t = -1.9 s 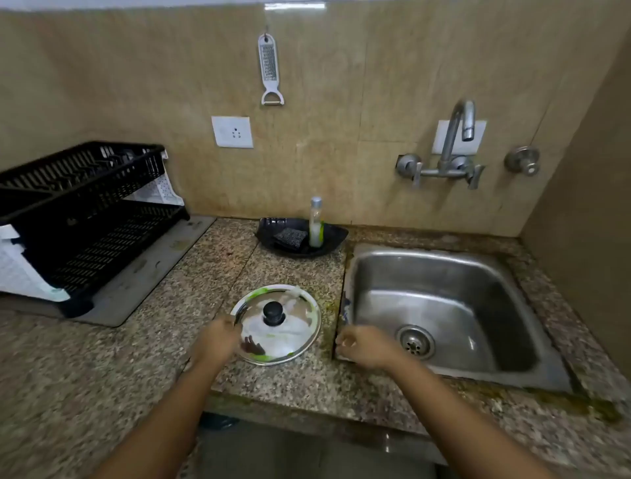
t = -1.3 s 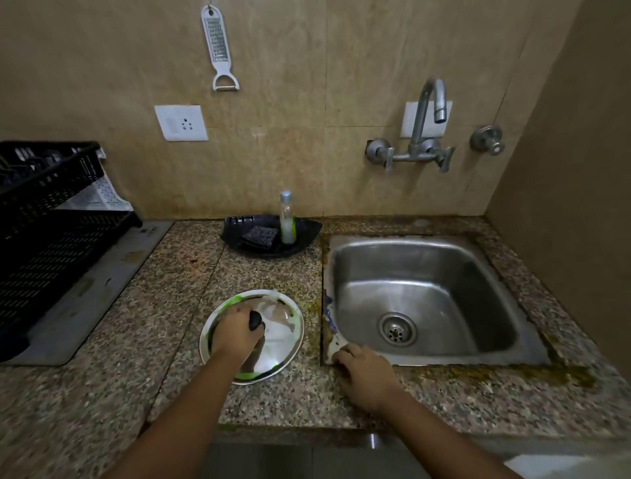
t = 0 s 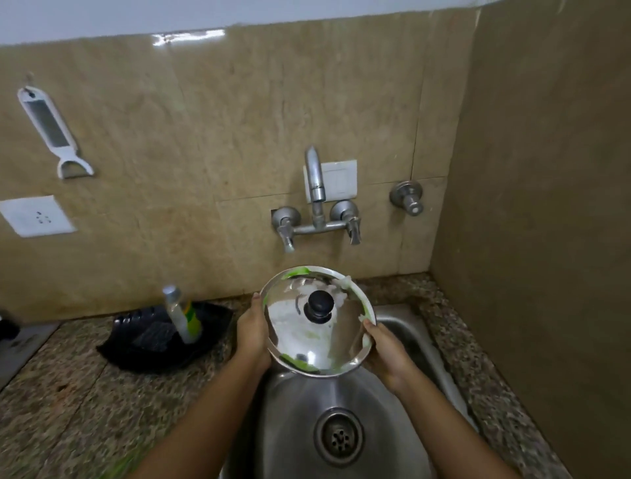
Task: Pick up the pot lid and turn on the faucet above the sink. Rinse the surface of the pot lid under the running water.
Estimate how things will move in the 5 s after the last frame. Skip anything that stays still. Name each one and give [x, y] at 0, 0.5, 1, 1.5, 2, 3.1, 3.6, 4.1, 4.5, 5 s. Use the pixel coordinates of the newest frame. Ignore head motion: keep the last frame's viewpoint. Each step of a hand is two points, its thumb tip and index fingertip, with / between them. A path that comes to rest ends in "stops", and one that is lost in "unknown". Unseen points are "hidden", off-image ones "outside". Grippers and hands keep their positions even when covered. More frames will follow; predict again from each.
steel pot lid with black knob: [317, 321] [322, 319] [322, 324] [321, 324] [319, 335] [323, 324] [312, 317] [312, 298] [323, 324] [326, 328]
left hand: [260, 293]/[279, 305] [283, 270]/[294, 286] [283, 274]/[295, 292] [283, 276]/[295, 290] [283, 284]/[294, 297] [291, 278]/[301, 291] [268, 286]/[279, 302] [266, 275]/[279, 287] [276, 281]/[291, 297] [280, 281]/[299, 293]
right hand: [359, 324]/[352, 320] [347, 221]/[350, 228] [354, 229]/[349, 239] [308, 294]/[331, 264] [309, 295]/[310, 275] [321, 258]/[324, 258] [319, 317]/[330, 284] [304, 302]/[303, 270] [330, 285]/[328, 264] [288, 313]/[287, 284]

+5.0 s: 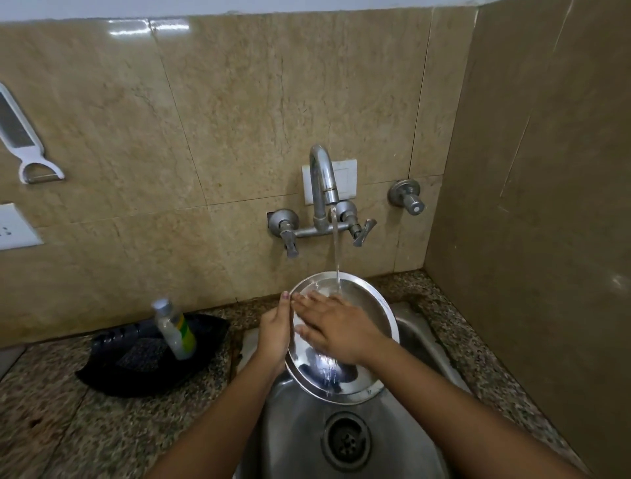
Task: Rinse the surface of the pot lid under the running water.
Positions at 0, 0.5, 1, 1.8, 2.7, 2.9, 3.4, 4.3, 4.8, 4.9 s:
steel pot lid with black knob: [341, 338] [346, 336] [326, 335] [320, 337] [331, 354] [325, 354] [339, 341] [356, 340] [353, 350] [353, 346]
left hand: [287, 291]/[307, 302] [290, 292]/[309, 305] [269, 299]/[289, 315] [263, 303]/[282, 317] [260, 316]/[280, 328] [260, 321]/[278, 328] [293, 313]/[302, 316] [292, 312]/[312, 323] [293, 318]/[311, 328] [298, 318]/[310, 322]
right hand: [299, 325]/[294, 293] [307, 307]/[312, 276] [360, 315]/[349, 290] [362, 325]/[354, 299] [338, 310]/[334, 301] [345, 315]/[342, 306] [312, 373]/[301, 334] [310, 326]/[314, 287] [329, 315]/[336, 278] [302, 341]/[303, 299]

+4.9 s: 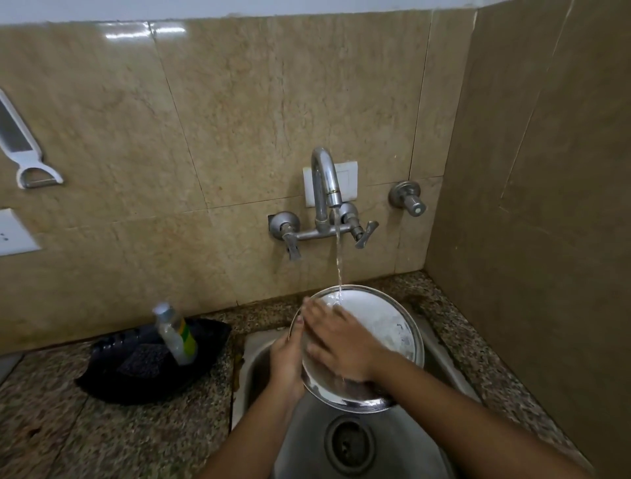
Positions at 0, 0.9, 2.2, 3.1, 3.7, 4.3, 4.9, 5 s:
steel pot lid with black knob: [357, 349] [349, 356] [336, 350] [340, 340] [336, 342] [339, 339] [328, 336] [331, 340]
left hand: [301, 321]/[313, 325] [315, 331]/[314, 322] [320, 311]/[322, 307] [316, 301]/[320, 299] [322, 296]/[321, 300] [307, 302]/[310, 301] [274, 304]/[292, 314] [275, 308]/[294, 321]
right hand: [305, 344]/[306, 302] [335, 284]/[335, 293] [302, 296]/[301, 295] [302, 284]/[301, 283] [307, 285]/[306, 283] [332, 267]/[329, 268] [377, 289]/[375, 289] [362, 292]/[375, 280]

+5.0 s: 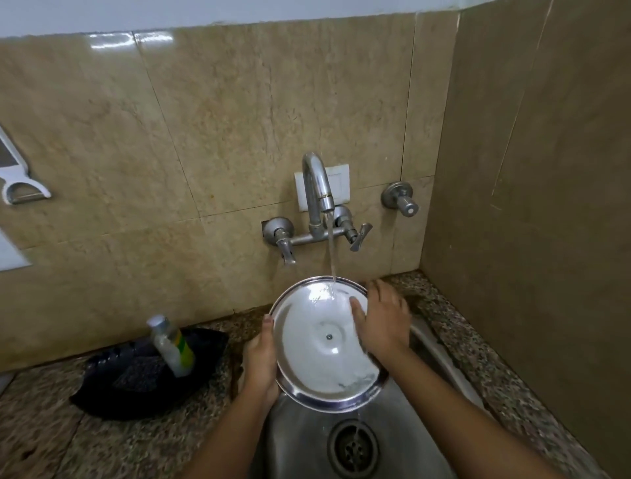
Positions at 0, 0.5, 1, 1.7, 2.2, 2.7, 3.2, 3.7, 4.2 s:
steel pot lid with black knob: [329, 344] [322, 335] [321, 333] [331, 337] [333, 339] [335, 337] [325, 322] [332, 337] [313, 334]
left hand: [272, 313]/[291, 326] [266, 311]/[284, 323] [265, 308]/[283, 323] [274, 321]/[293, 331] [282, 308]/[293, 319] [287, 299]/[295, 317] [277, 298]/[282, 321] [297, 287]/[303, 303] [262, 317]/[276, 329]
right hand: [358, 294]/[371, 281] [341, 327]/[350, 286] [345, 341]/[348, 297] [353, 368]/[333, 354] [340, 281]/[353, 300] [319, 269]/[322, 277] [345, 261]/[342, 268] [317, 269]/[328, 282] [353, 281]/[343, 280]

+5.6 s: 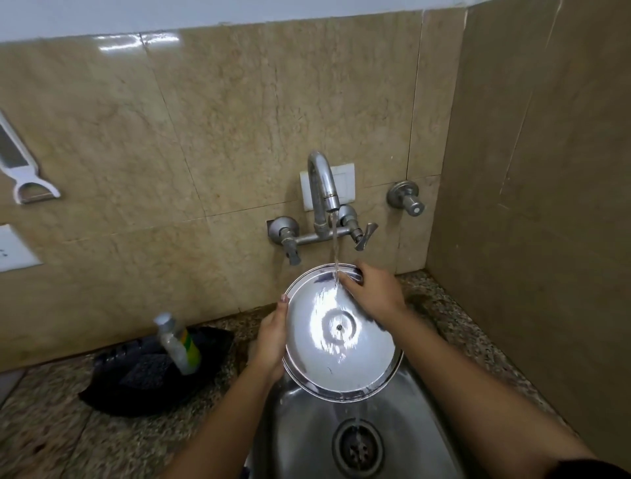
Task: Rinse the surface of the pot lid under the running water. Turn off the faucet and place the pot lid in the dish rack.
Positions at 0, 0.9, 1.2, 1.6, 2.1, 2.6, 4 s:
steel pot lid with black knob: [341, 332] [325, 327] [325, 324] [348, 323] [337, 319] [318, 323] outside
left hand: [286, 296]/[304, 307] [267, 308]/[289, 319] [271, 317]/[298, 327] [283, 308]/[315, 318] [298, 290]/[304, 298] [273, 295]/[280, 304] outside
right hand: [337, 272]/[351, 279] [368, 319]/[355, 297] [381, 312]/[357, 292] [356, 291]/[359, 282] [355, 242]/[358, 241] [363, 248]/[366, 236] outside

